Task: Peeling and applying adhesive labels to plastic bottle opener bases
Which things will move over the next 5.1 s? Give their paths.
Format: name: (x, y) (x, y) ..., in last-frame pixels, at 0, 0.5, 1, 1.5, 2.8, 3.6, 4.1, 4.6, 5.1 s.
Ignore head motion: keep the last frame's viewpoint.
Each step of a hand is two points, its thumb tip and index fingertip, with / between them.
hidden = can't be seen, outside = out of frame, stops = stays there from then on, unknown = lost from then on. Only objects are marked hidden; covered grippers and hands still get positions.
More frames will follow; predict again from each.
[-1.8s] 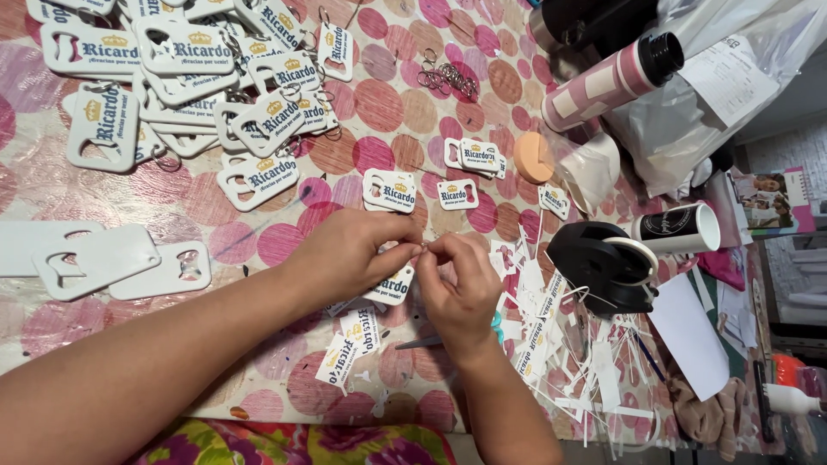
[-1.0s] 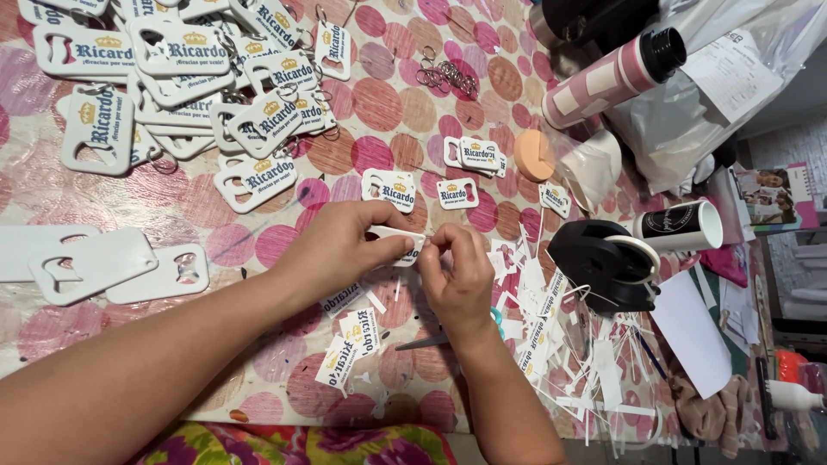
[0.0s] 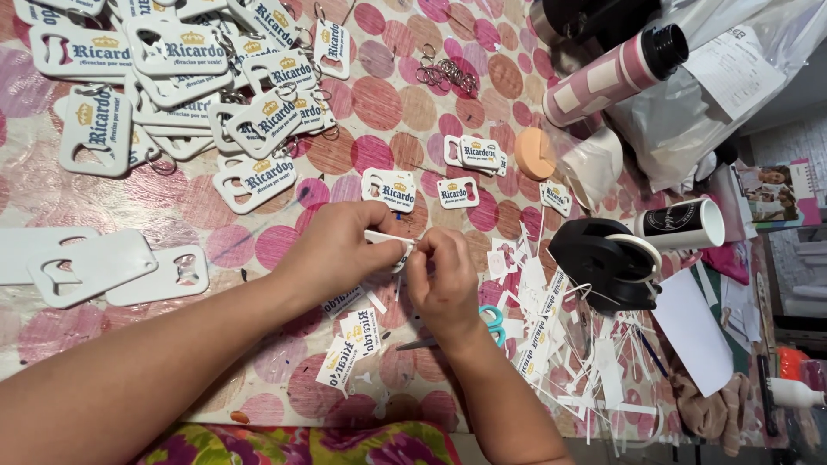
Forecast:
white Ricardo bottle opener: (392, 245) (394, 242) (400, 249) (403, 262) (401, 283) (211, 63) (217, 92) (224, 122) (224, 122)
white Ricardo bottle opener: (473, 151) (473, 151) (473, 151) (473, 151) (473, 151) (469, 154) (507, 149) (451, 234) (427, 228)
small metal key ring: (415, 245) (426, 237) (424, 249) (422, 261) (437, 274) hidden hidden hidden hidden
left hand: (405, 247)/(398, 245) (405, 238)/(401, 235) (412, 251)/(397, 242) (411, 263)/(400, 260) (408, 269)/(408, 260) (227, 72)/(212, 54) (262, 89)/(232, 36) (401, 224)/(425, 211) (398, 231)/(413, 226)
right hand: (424, 245)/(420, 247) (439, 247)/(433, 233) (429, 246)/(427, 250) (437, 265)/(432, 273) (452, 276)/(433, 295) (476, 180)/(481, 128) (490, 172)/(511, 133) (439, 269)/(472, 215) (410, 261)/(444, 210)

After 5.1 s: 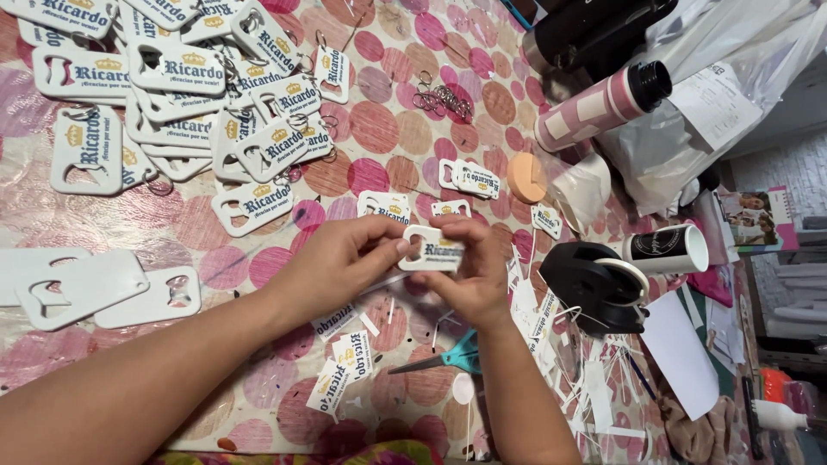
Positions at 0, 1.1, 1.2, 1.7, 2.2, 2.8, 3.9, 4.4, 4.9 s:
white Ricardo bottle opener: (432, 249) (480, 178) (480, 179) (424, 245) (415, 245) (375, 231) (405, 263) (409, 258) (421, 257)
small metal key ring: hidden hidden hidden hidden hidden hidden (422, 248) (429, 254) (424, 284)
left hand: (403, 251)/(417, 246) (393, 273)/(374, 284) (393, 274)/(372, 283) (399, 257)/(408, 259) (413, 256)/(414, 226) (391, 250)/(389, 220) (409, 253)/(414, 250) (414, 253)/(418, 250) (411, 275)/(429, 268)
right hand: (413, 280)/(447, 231) (484, 201)/(487, 165) (481, 204)/(495, 165) (451, 251)/(429, 237) (449, 248)/(426, 237) (436, 124)/(445, 120) (427, 257)/(436, 249) (432, 256)/(439, 255) (416, 278)/(435, 274)

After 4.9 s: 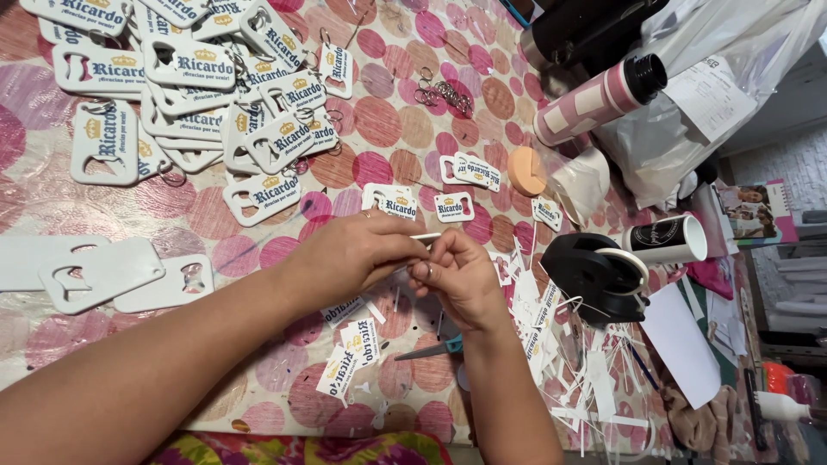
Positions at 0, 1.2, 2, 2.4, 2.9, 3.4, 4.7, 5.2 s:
white Ricardo bottle opener: (416, 239) (408, 228) (407, 234) (401, 239) (409, 245) (392, 232) (381, 215) (398, 229)
small metal key ring: (421, 270) (412, 260) (411, 262) (421, 259) (419, 259) (412, 259) (404, 244) (406, 255)
left hand: (408, 259)/(425, 252) (407, 248)/(409, 245) (404, 253)/(405, 250) (399, 260)/(417, 200) (403, 250)/(425, 236) (405, 245)/(406, 201) (402, 225)/(403, 222) (395, 247)/(397, 233)
right hand: (413, 264)/(432, 261) (413, 265)/(413, 251) (420, 267)/(418, 265) (430, 257)/(427, 262) (430, 258)/(424, 263) (423, 259)/(418, 257) (413, 260)/(410, 249) (412, 259)/(408, 266)

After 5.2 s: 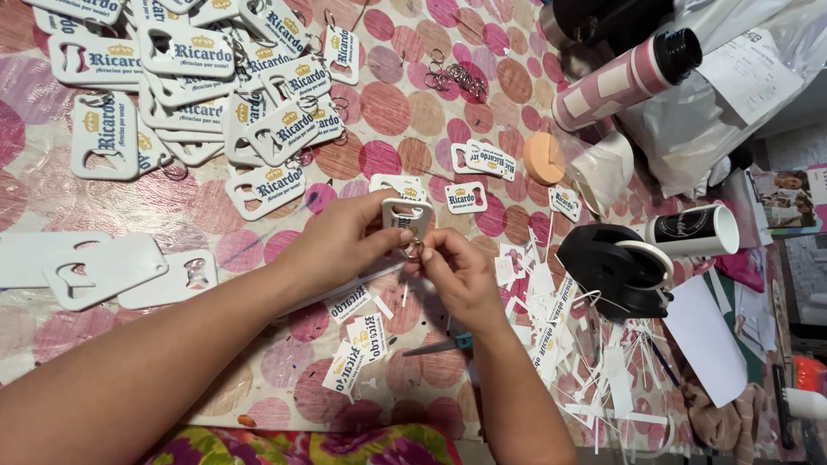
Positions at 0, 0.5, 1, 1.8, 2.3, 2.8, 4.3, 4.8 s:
white Ricardo bottle opener: (406, 221) (399, 243) (388, 264) (380, 262) (379, 275) (401, 225) (410, 239) (417, 249)
small metal key ring: (415, 248) (420, 264) (420, 261) (408, 258) (403, 265) (432, 234) (449, 267) (448, 286)
left hand: (403, 239)/(405, 225) (395, 246)/(415, 239) (399, 260)/(411, 259) (386, 270)/(404, 261) (381, 274)/(395, 267) (419, 239)/(413, 233) (421, 244)/(413, 222) (424, 257)/(418, 218)
right hand: (420, 252)/(416, 259) (419, 261)/(415, 268) (423, 266)/(420, 267) (414, 267)/(410, 263) (402, 269)/(404, 264) (440, 237)/(446, 230) (462, 269)/(446, 278) (471, 286)/(458, 297)

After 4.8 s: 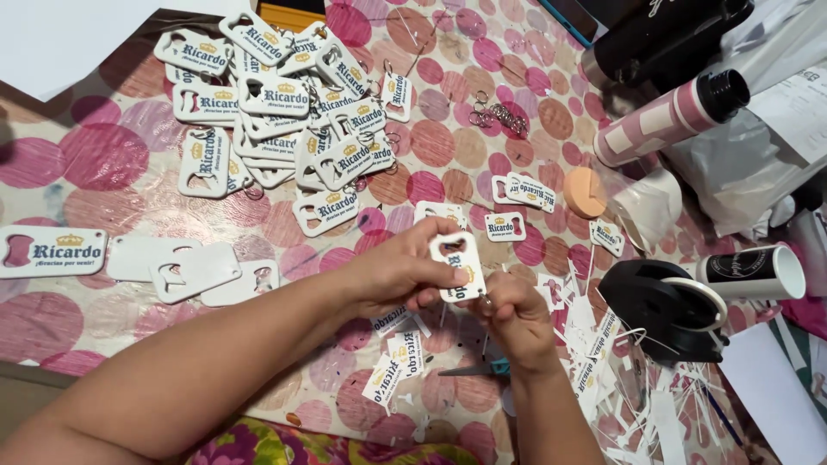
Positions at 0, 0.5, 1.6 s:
white Ricardo bottle opener: (457, 266) (296, 92) (257, 154)
small metal key ring: (485, 301) hidden (280, 191)
left hand: (463, 276)/(459, 241) (309, 112)/(269, 44) (456, 260)/(466, 225)
right hand: (506, 306)/(493, 317) (544, 222)/(551, 196) (491, 236)/(485, 229)

